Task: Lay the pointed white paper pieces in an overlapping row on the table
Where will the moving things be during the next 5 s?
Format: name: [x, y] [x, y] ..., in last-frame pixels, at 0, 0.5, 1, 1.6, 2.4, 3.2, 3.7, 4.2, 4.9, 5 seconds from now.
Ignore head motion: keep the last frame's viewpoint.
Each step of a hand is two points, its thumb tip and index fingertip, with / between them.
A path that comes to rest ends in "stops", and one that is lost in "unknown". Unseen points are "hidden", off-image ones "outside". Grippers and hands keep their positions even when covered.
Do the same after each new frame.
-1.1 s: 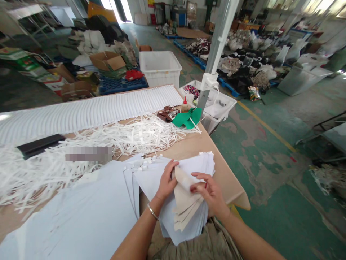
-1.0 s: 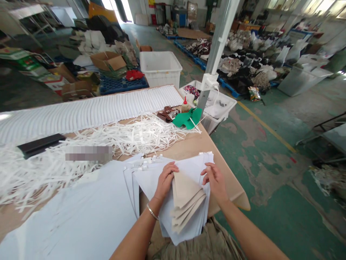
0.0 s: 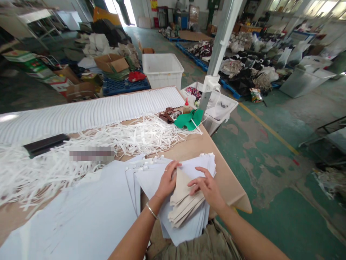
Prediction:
left hand: [177, 174]/[180, 165] [177, 169]/[176, 164] [178, 171]/[178, 171] [177, 171]/[181, 168] [180, 166]/[180, 162] [176, 166]/[178, 165] [178, 169]/[182, 169] [178, 168]/[180, 171] [180, 169]/[184, 170] [180, 169]/[182, 172]
right hand: [197, 179]/[195, 169] [200, 177]/[199, 168] [198, 178]/[198, 167] [206, 171]/[202, 164] [200, 178]/[199, 172] [205, 175]/[206, 166] [209, 173]/[207, 165] [200, 177]/[199, 168] [214, 173]/[210, 169] [209, 173]/[211, 168]

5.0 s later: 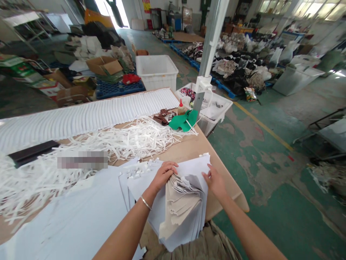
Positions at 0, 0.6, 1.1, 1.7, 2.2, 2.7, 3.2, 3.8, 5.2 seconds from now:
stack of pointed white paper pieces with beige backs: [182, 199] [183, 196] [188, 184] [187, 196] [187, 194] [189, 190] [186, 193] stops
left hand: [174, 171]/[176, 175] [178, 166]/[177, 167] [181, 171]/[182, 160] [180, 173]/[183, 163] [179, 166]/[181, 173] [182, 167]/[180, 171] [180, 170]/[180, 172] [183, 167]/[185, 165] [178, 173]/[184, 171]
right hand: [203, 174]/[205, 169] [202, 173]/[205, 167] [202, 177]/[202, 171] [202, 180]/[202, 172] [198, 180]/[198, 174] [201, 177]/[200, 172] [200, 178]/[199, 173] [203, 179]/[200, 175] [200, 174]/[202, 167]

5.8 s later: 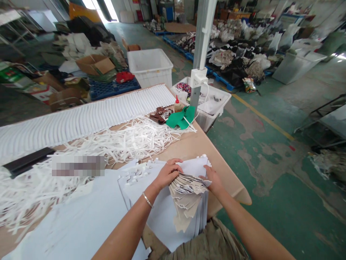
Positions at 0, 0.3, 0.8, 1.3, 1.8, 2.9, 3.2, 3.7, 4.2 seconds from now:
left hand: [177, 174]/[183, 175] [178, 174]/[182, 176] [178, 173]/[185, 162] [179, 174]/[184, 176] [182, 167]/[185, 165] [180, 171]/[185, 173] [179, 173]/[184, 173] [181, 174]/[187, 177] [181, 175]/[188, 176]
right hand: [202, 175]/[203, 167] [205, 172]/[203, 164] [202, 175]/[202, 173] [196, 175]/[197, 170] [199, 177]/[198, 172] [200, 176]/[198, 171] [204, 171]/[203, 166] [210, 171]/[207, 165] [205, 175]/[202, 170]

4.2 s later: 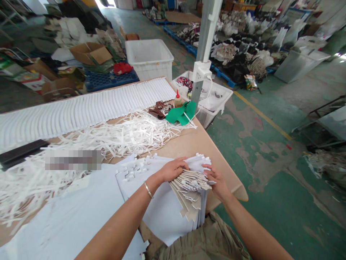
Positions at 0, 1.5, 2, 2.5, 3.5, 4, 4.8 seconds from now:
left hand: [180, 172]/[188, 173] [188, 169]/[190, 172] [188, 169]/[191, 171] [189, 168]/[192, 170] [191, 170]/[196, 171] [193, 166]/[195, 170] [193, 167]/[197, 167]

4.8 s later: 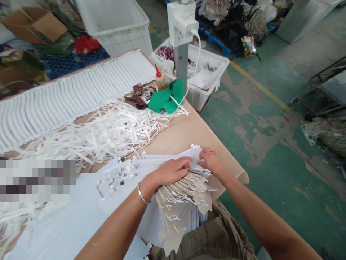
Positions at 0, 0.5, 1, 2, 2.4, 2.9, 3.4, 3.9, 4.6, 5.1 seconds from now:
right hand: [199, 164]/[200, 161] [199, 168]/[200, 161] [203, 165]/[203, 158] [206, 166]/[206, 159] [203, 169]/[203, 163] [204, 170]/[203, 164] unknown

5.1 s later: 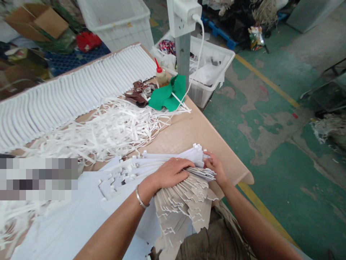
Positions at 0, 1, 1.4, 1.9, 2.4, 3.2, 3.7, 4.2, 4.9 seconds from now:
stack of pointed white paper pieces with beige backs: [183, 195] [183, 194] [183, 194] [184, 193] [184, 192] [185, 187] [185, 186] stops
left hand: [190, 174]/[198, 170] [188, 173]/[197, 161] [190, 172]/[198, 164] [189, 172]/[195, 166] [190, 169]/[196, 166] [189, 167]/[195, 151] [192, 166]/[201, 160] [190, 166]/[200, 160] [189, 166]/[200, 160]
right hand: [204, 161]/[203, 154] [198, 162]/[197, 156] [199, 156]/[199, 154] [202, 160]/[198, 164] [200, 169]/[201, 169] [203, 162]/[200, 165] [201, 161]/[201, 160] [203, 158]/[200, 159] [204, 161]/[202, 160]

